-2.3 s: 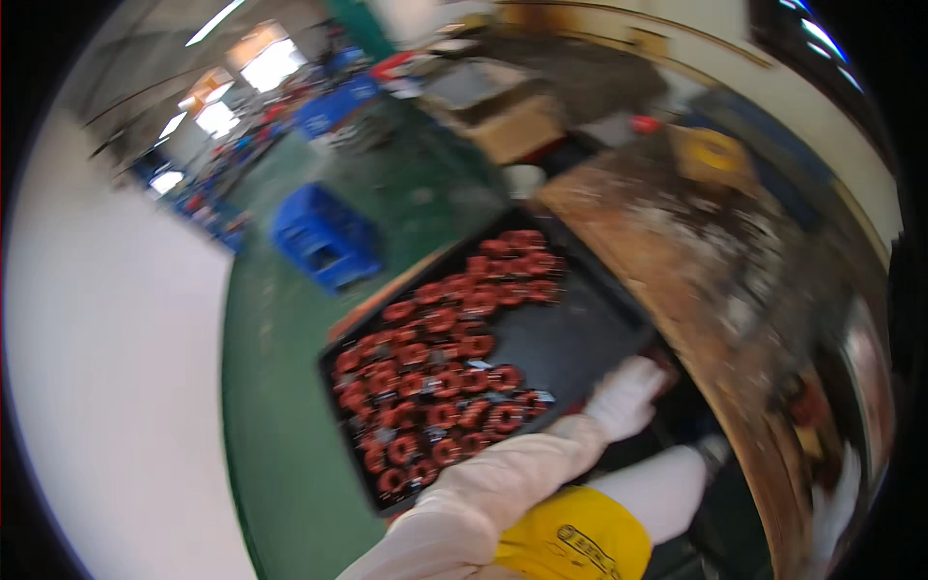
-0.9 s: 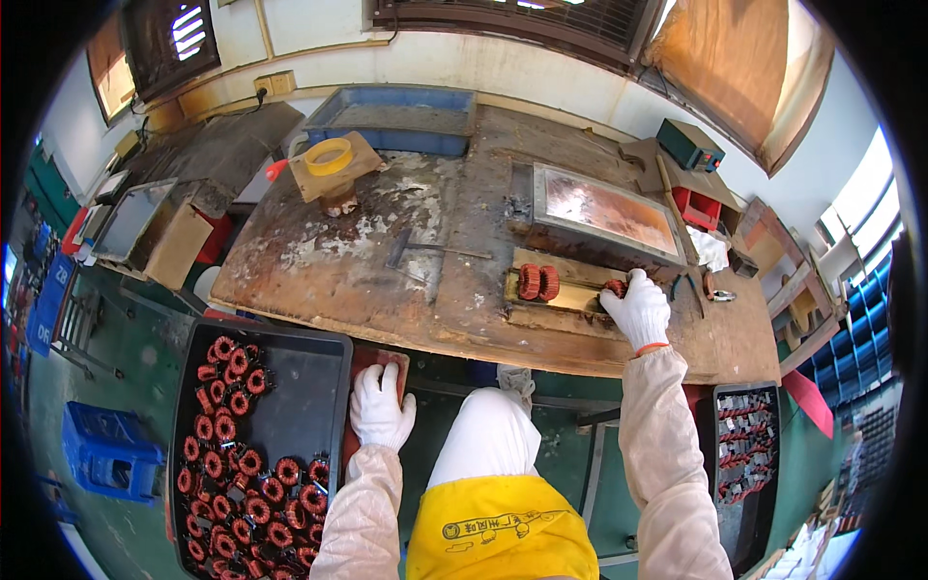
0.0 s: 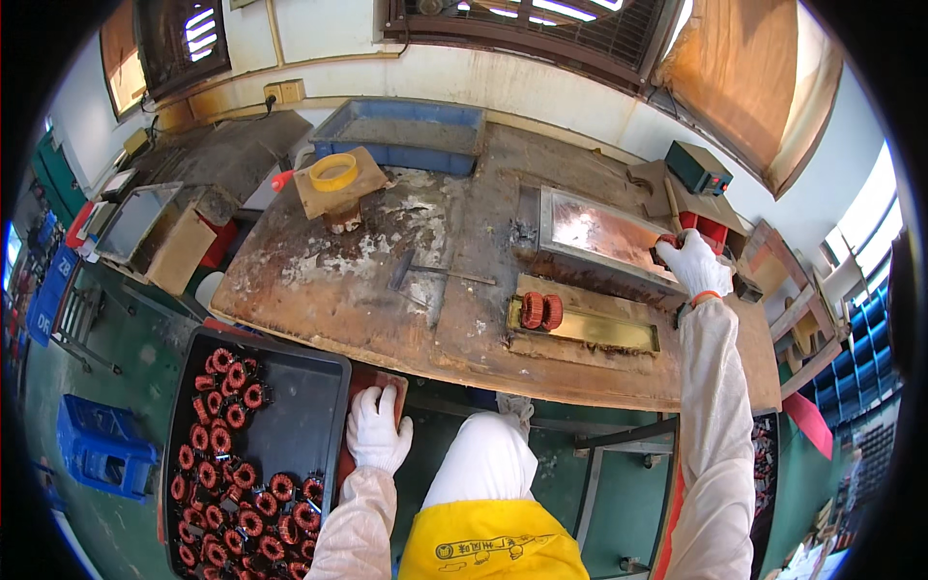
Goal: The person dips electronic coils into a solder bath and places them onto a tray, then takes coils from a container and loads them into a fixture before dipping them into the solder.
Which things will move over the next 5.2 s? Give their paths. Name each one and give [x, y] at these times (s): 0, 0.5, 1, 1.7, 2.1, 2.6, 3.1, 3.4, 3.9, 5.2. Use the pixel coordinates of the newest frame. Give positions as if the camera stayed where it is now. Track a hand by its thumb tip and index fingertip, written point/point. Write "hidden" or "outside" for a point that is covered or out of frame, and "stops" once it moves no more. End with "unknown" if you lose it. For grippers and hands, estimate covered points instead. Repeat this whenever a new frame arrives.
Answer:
red wire-wound coil on black base: [666, 248] [658, 252] [658, 252] [666, 253] [702, 276] [720, 351] [740, 381] [757, 399] [757, 432] [709, 564]
left hand: [405, 421]/[391, 390] [404, 423]/[390, 389] [405, 422]/[391, 391] [404, 423]/[390, 390] [400, 421]/[388, 388] [390, 419]/[379, 387] [384, 417]/[375, 383] [383, 413]/[376, 381] [383, 411]/[376, 379] [367, 397]/[361, 367]
right hand: [663, 242]/[682, 242] [656, 250]/[675, 247] [655, 250]/[676, 249] [668, 240]/[681, 247] [711, 255]/[712, 271] [729, 338]/[722, 346] [752, 371]/[750, 384] [765, 385]/[743, 372] [752, 431]/[760, 398] [720, 556]/[710, 558]

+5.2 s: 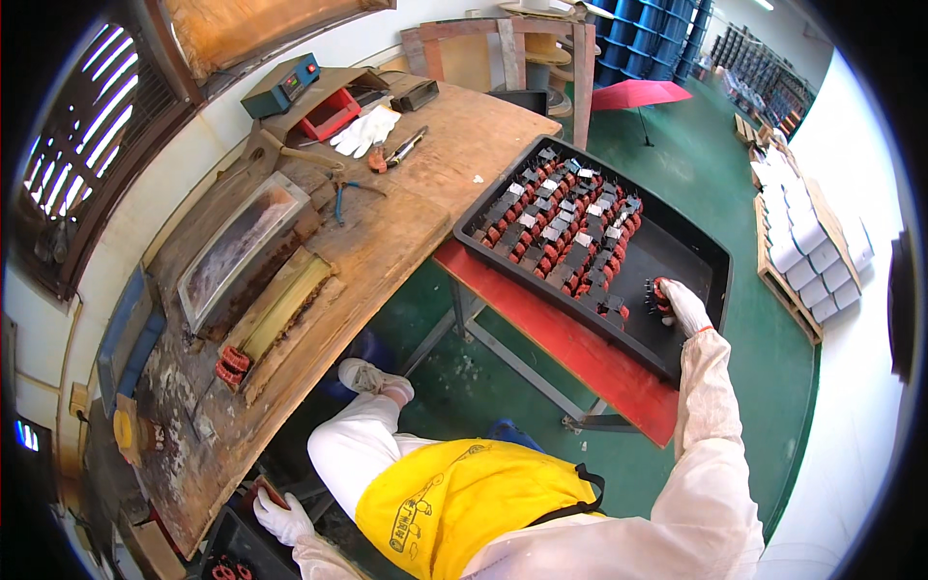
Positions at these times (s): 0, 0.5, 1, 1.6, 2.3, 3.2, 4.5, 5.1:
red wire-wound coil on black base: [660, 297] [650, 298] [647, 294] [625, 302] [665, 303] [624, 284] hidden hidden
left hand: [284, 498]/[257, 490] [284, 497]/[257, 488] [285, 497]/[258, 489] [285, 497]/[258, 489] [285, 496]/[258, 488] [287, 498]/[259, 490] [298, 484]/[270, 478] [298, 489]/[269, 484]
right hand: [661, 281]/[655, 291] [655, 302]/[652, 287] [654, 298]/[650, 288] [637, 303]/[625, 291] [665, 321]/[667, 301] [640, 292]/[627, 269] [647, 244]/[639, 230] [248, 356]/[224, 344]

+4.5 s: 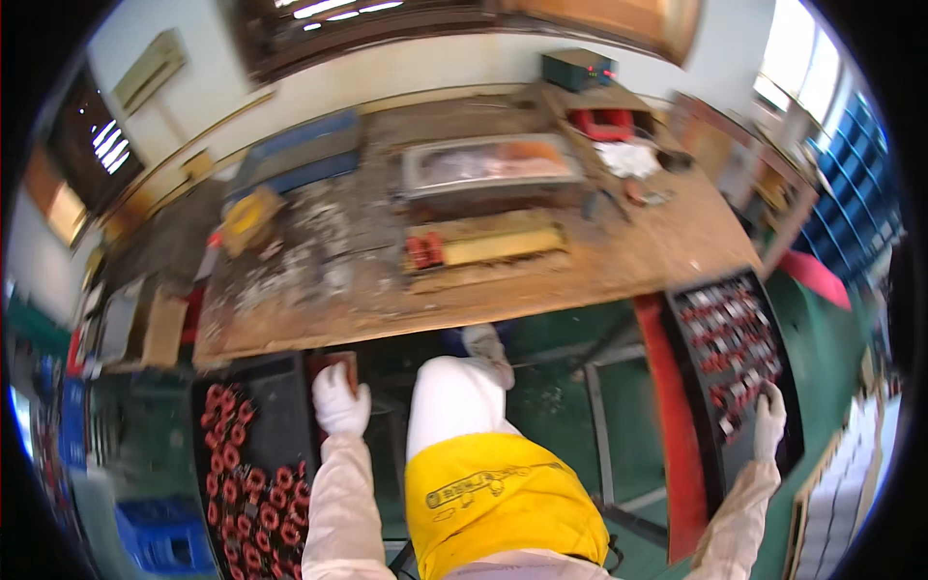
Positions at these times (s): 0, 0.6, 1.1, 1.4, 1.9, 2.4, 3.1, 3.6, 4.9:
red wire-wound coil on black base: [423, 251] [423, 251] [415, 252] [439, 245] [500, 232] [516, 231] [510, 227] [525, 205] [531, 152]
right hand: [762, 396]/[763, 382] [442, 254]/[427, 228] [426, 263]/[405, 236] [448, 256]/[428, 231] [509, 247]/[489, 216] [548, 198]/[542, 186] [504, 228]/[530, 208] [515, 210]/[542, 191] [524, 151]/[549, 140]

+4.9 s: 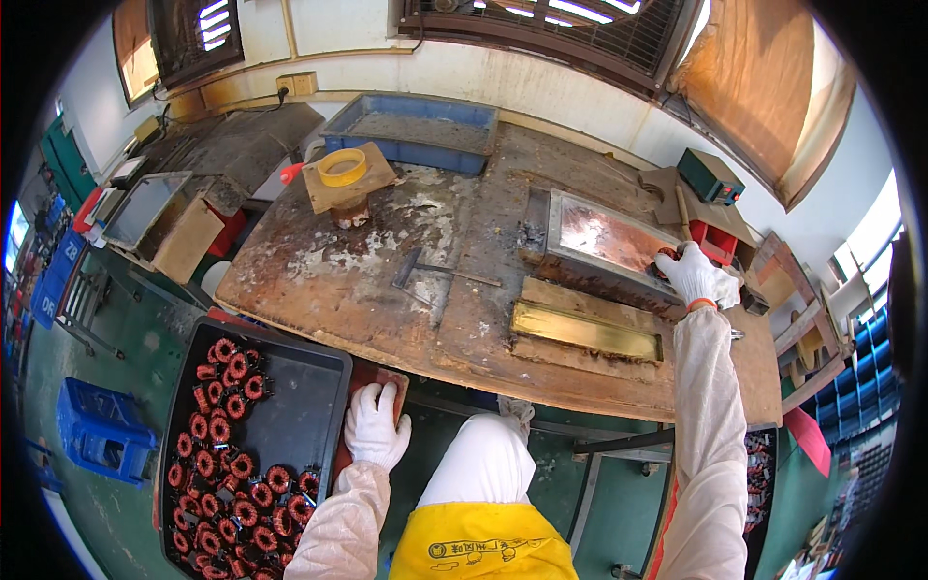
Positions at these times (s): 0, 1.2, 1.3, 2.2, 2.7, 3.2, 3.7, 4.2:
red wire-wound coil on black base: [666, 260] [668, 261] [672, 259] [723, 372] [724, 393] [728, 397] [730, 399] [756, 525]
right hand: [661, 256]/[682, 254] [664, 256]/[685, 251] [669, 252]/[688, 250] [732, 356]/[726, 365] [735, 384]/[728, 386] [736, 382]/[738, 377] [729, 394]/[751, 392] [760, 519]/[776, 515]

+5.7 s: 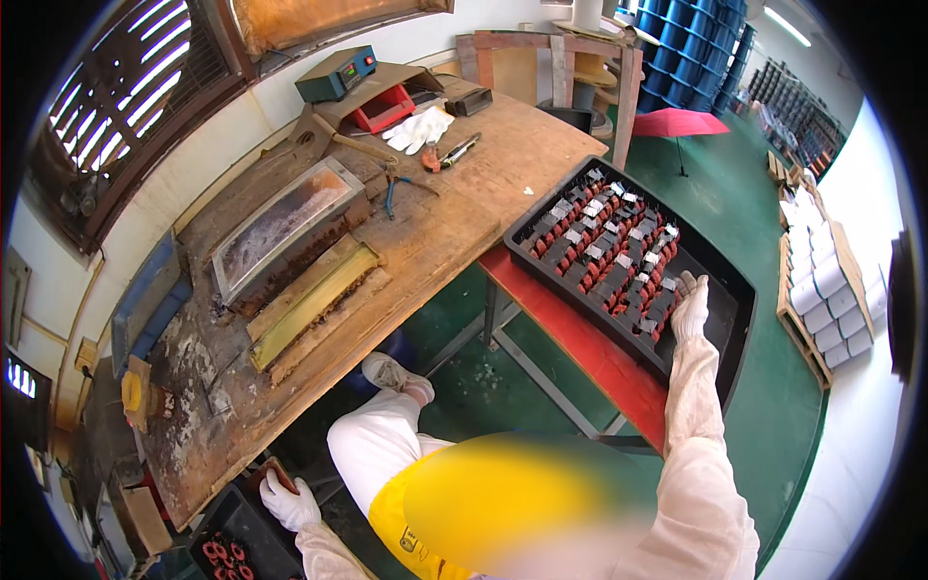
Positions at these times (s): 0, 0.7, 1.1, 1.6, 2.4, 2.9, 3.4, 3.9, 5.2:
left hand: [295, 483]/[268, 471] [292, 483]/[266, 472] [298, 497]/[277, 482] [287, 559]/[268, 553] [302, 561]/[285, 556] outside outside [267, 545]/[255, 543] [275, 529]/[262, 530]
right hand: [705, 276]/[682, 270] [664, 285]/[666, 267] [514, 363]/[514, 348] [510, 357]/[515, 343] [488, 323]/[493, 313] [505, 300]/[505, 294] [505, 299]/[508, 292] [508, 301]/[511, 295] [506, 311]/[513, 307]

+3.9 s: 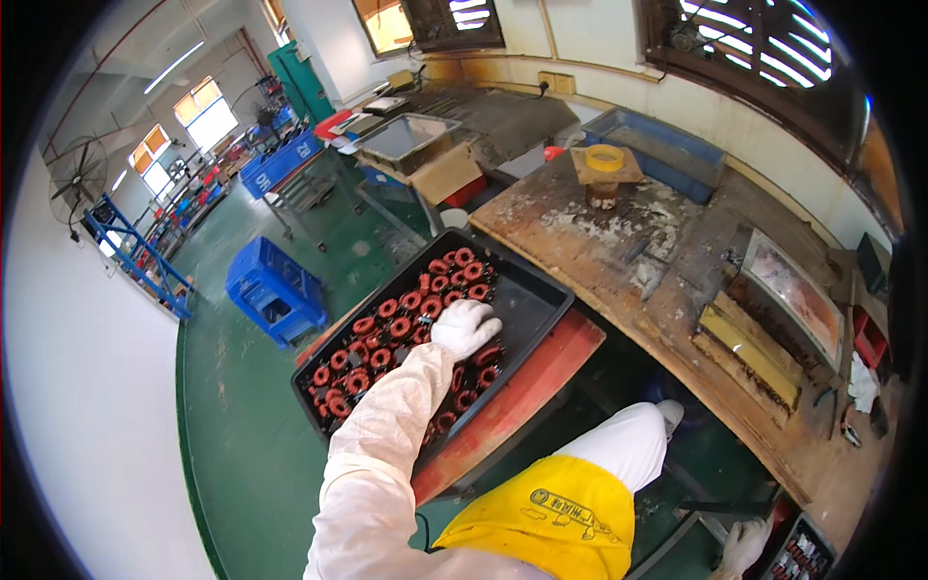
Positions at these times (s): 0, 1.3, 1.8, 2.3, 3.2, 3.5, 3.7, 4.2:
red wire-wound coil on black base: hidden [499, 301] [512, 317] [512, 317] [512, 317] [512, 317] [512, 317] hidden
left hand: [495, 327]/[488, 311] [511, 334]/[502, 317] [472, 286]/[465, 270] [465, 279]/[446, 255] [514, 349]/[506, 320] [508, 347]/[502, 325] [506, 342]/[503, 324] [494, 340]/[493, 322]

